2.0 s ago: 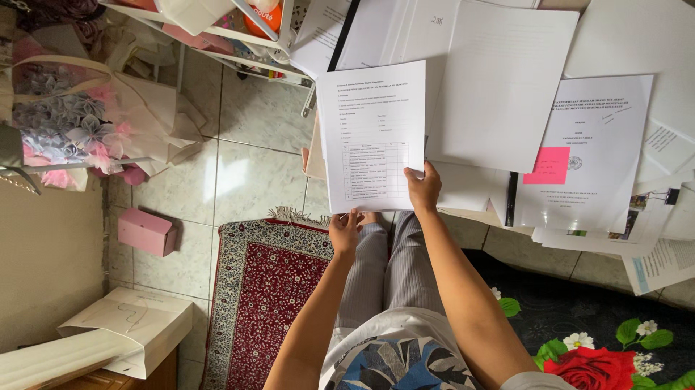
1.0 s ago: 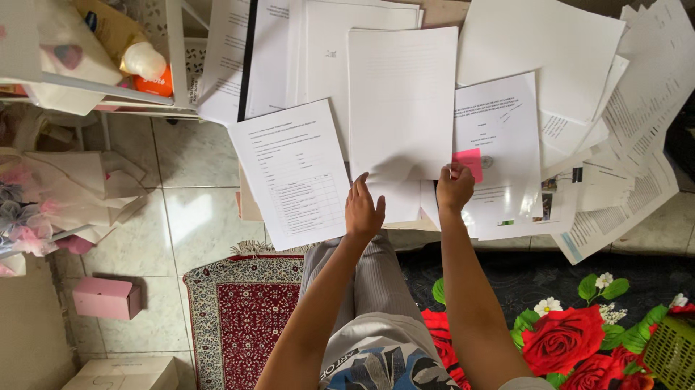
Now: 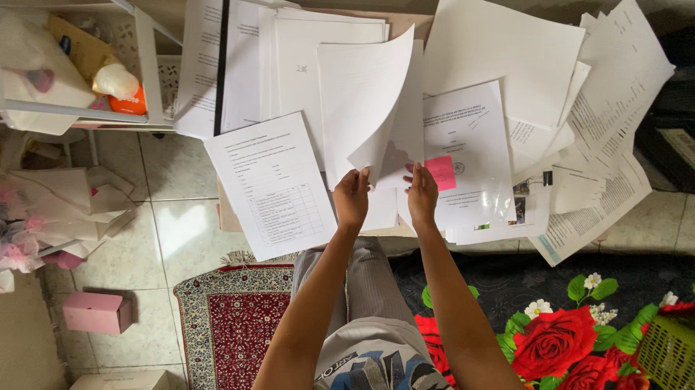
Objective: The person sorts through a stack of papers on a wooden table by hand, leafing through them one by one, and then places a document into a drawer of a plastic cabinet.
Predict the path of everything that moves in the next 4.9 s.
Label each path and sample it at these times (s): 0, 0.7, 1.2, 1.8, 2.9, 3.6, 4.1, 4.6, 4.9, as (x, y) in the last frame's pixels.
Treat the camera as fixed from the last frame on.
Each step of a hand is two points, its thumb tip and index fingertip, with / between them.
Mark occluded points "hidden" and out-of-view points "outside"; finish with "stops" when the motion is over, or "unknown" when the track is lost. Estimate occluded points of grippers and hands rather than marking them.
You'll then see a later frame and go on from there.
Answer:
sheet half filled with text: (367, 103) (292, 176) (292, 187) (277, 187) stops
left hand: (367, 169)/(371, 181) (284, 246)/(292, 247) (292, 255)/(298, 256) (318, 245)/(301, 241) (412, 192)/(391, 157) (412, 179)/(410, 178) (393, 166)/(401, 170) (384, 170)/(388, 168) (396, 169)/(402, 166)
right hand: (418, 166)/(409, 165) (342, 205)/(346, 196) (341, 212)/(347, 205) (404, 194)/(415, 187) (442, 164)/(420, 171) (446, 163)/(425, 162) (440, 165)/(425, 167) (408, 171)/(414, 157) (406, 168)/(414, 152)

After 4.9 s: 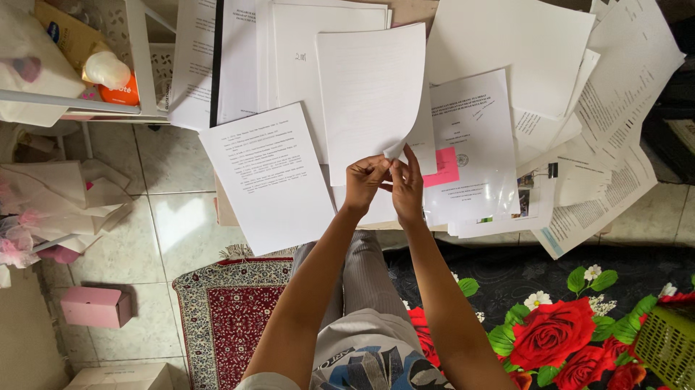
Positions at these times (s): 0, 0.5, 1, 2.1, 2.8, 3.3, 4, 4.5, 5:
printed document with full page of text: (371, 100) (369, 102) (284, 134) (292, 189) (299, 243) (277, 207) outside outside outside
left hand: (385, 162)/(392, 158) (359, 158)/(368, 164) (260, 216)/(268, 218) (283, 232)/(268, 234) (229, 237)/(225, 218) (261, 239)/(248, 234) outside outside outside
right hand: (396, 161)/(404, 144) (408, 169)/(434, 155) (344, 182)/(341, 178) (331, 193)/(349, 189) (322, 213)/(317, 205) (317, 196)/(319, 184) outside outside outside

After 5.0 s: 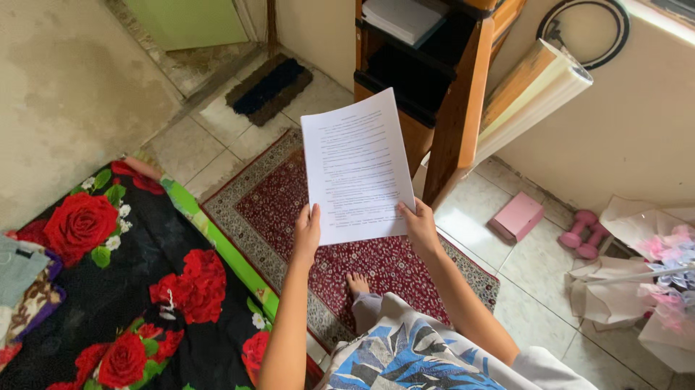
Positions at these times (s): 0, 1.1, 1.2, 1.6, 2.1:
printed document with full page of text: (357, 170) (351, 82) (346, 80) (339, 81) (332, 84)
left hand: (318, 206)/(323, 203) (311, 96)/(316, 99) (308, 92)/(314, 96) (307, 91)/(311, 94) (308, 84)/(312, 88)
right hand: (399, 203)/(395, 202) (370, 128)/(373, 125) (367, 126)/(369, 124) (362, 102)/(364, 103) (359, 89)/(356, 91)

